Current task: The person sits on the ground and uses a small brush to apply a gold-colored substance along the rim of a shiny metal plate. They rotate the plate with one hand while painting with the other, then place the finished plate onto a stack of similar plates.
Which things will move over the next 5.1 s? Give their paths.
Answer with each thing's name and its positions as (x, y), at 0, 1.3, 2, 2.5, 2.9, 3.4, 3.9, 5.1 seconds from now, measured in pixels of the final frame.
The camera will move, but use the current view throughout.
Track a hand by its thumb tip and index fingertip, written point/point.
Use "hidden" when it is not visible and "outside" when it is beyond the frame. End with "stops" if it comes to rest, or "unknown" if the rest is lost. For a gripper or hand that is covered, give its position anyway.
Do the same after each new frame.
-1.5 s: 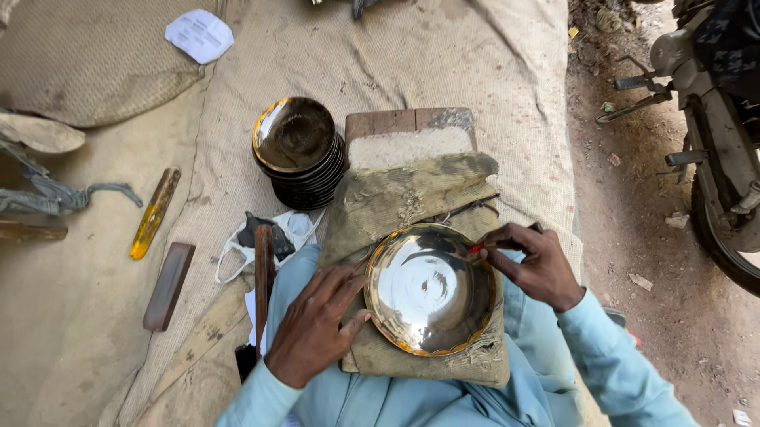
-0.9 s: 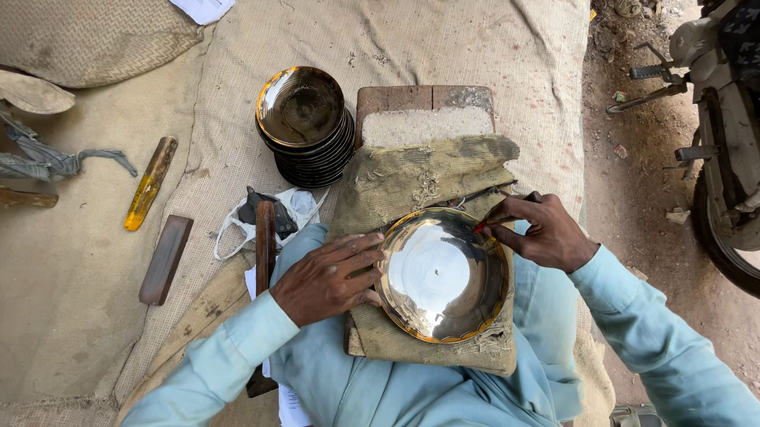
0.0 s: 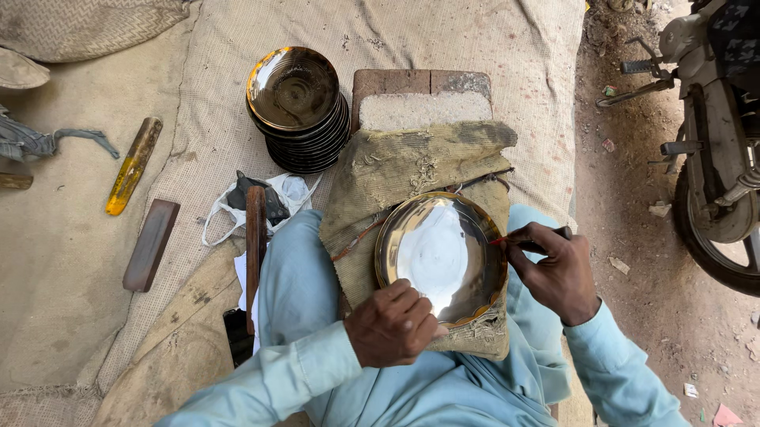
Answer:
shiny metal plate with gold rim: (441, 260) (441, 261) (450, 265) (449, 266) (445, 264) (454, 270) (450, 272) (464, 277)
red-tipped black brush pen: (530, 238) (535, 248) (537, 243) (540, 249) (539, 272) (543, 245) (524, 222) (546, 239)
left hand: (440, 332)/(410, 329) (439, 337)/(409, 321) (401, 316)/(387, 289) (421, 335)/(404, 316) (476, 336)/(450, 341) (431, 344)/(425, 306) (387, 299)/(391, 268) (429, 339)/(407, 321)
right hand: (510, 245)/(508, 240) (513, 255)/(513, 250) (515, 246)/(516, 245) (512, 250)/(516, 250) (517, 270)/(518, 269) (520, 252)/(525, 247) (506, 238)/(507, 228) (525, 246)/(527, 240)

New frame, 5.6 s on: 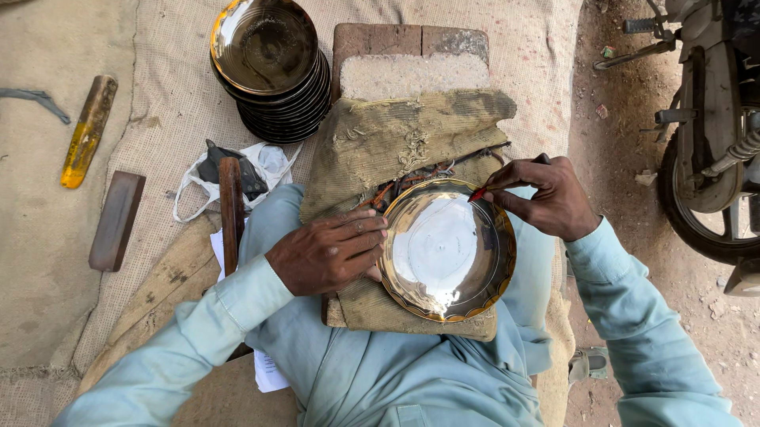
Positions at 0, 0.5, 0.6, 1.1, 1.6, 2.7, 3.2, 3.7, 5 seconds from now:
shiny metal plate with gold rim: (446, 249) (452, 248) (453, 248) (449, 241) (455, 249) (464, 255) stops
red-tipped black brush pen: (508, 179) (537, 201) (541, 208) (545, 247) (552, 238) (550, 228) (557, 248) (557, 254) (543, 209)
left hand: (377, 279)/(378, 249) (403, 306)/(383, 291) (412, 313)/(389, 302) (459, 315)/(440, 319) (440, 330)/(404, 312) (412, 311)/(395, 281) (465, 331)/(435, 317) (461, 329)/(435, 326) (404, 298)/(387, 275)
right hand: (490, 198)/(491, 185) (513, 211)/(517, 208) (515, 217)/(521, 212) (521, 247)/(527, 247) (528, 238)/(529, 238) (525, 230)/(528, 228) (533, 248)/(536, 248) (532, 253)/(536, 255) (523, 222)/(527, 215)

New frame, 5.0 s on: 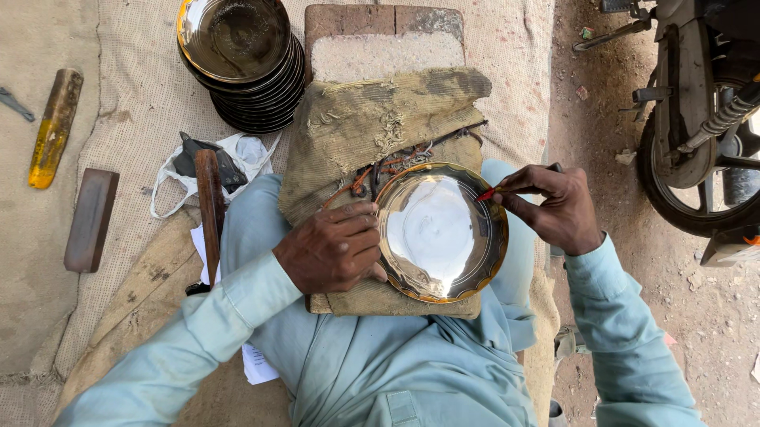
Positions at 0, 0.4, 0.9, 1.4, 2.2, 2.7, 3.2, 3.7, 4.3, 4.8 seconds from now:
red-tipped black brush pen: (518, 184) (526, 206) (530, 238) (524, 209) (526, 211) (523, 225) (534, 231) (531, 221) (529, 236) (517, 187)
left hand: (383, 278)/(365, 256) (412, 297)/(382, 290) (470, 296)/(441, 306) (387, 288)/(375, 251) (381, 276)/(373, 252) (452, 302)/(424, 303) (454, 301)/(429, 302) (417, 297)/(388, 289) (444, 311)/(425, 299) (377, 276)/(380, 244)
right hand: (499, 198)/(503, 191) (505, 213)/(512, 208) (510, 239)/(519, 238) (502, 215)/(508, 211) (504, 216)/(510, 213) (502, 227)/(510, 227) (513, 231)/(520, 229) (509, 223)/(517, 222) (510, 238)/(518, 234) (504, 198)/(511, 190)

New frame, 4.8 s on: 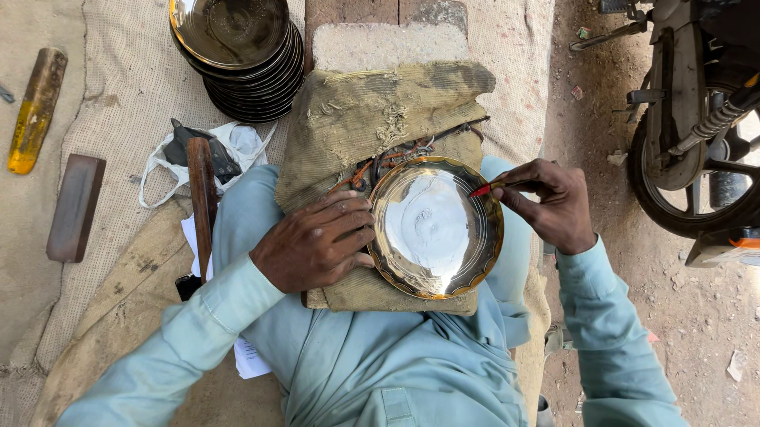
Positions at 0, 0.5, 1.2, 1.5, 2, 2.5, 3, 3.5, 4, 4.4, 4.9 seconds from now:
shiny metal plate with gold rim: (435, 227) (432, 228) (438, 226) (430, 220) (445, 221) (430, 219) (433, 220) (433, 221) (429, 221) (413, 217) (400, 224)
red-tipped black brush pen: (511, 180) (507, 180) (519, 218) (513, 238) (515, 199) (511, 225) (509, 215) (511, 216) (511, 240) (491, 246) (484, 256)
left hand: (369, 267)/(372, 235) (372, 267)/(361, 245) (431, 300)/(405, 298) (466, 284)/(443, 294) (371, 266)/(370, 234) (440, 294)/(416, 293) (412, 308)/(392, 281) (406, 298)/(381, 296) (468, 285)/(456, 287) (456, 274)/(443, 283) (335, 225)/(327, 215)
right hand: (497, 191)/(504, 183) (492, 192)/(498, 187) (507, 220)/(514, 217) (497, 238)/(504, 238) (497, 202)/(503, 201) (495, 227)/(502, 227) (494, 216)/(501, 214) (495, 214)/(500, 215) (494, 236)/(502, 237) (479, 247)/(488, 246) (462, 238)/(488, 239)

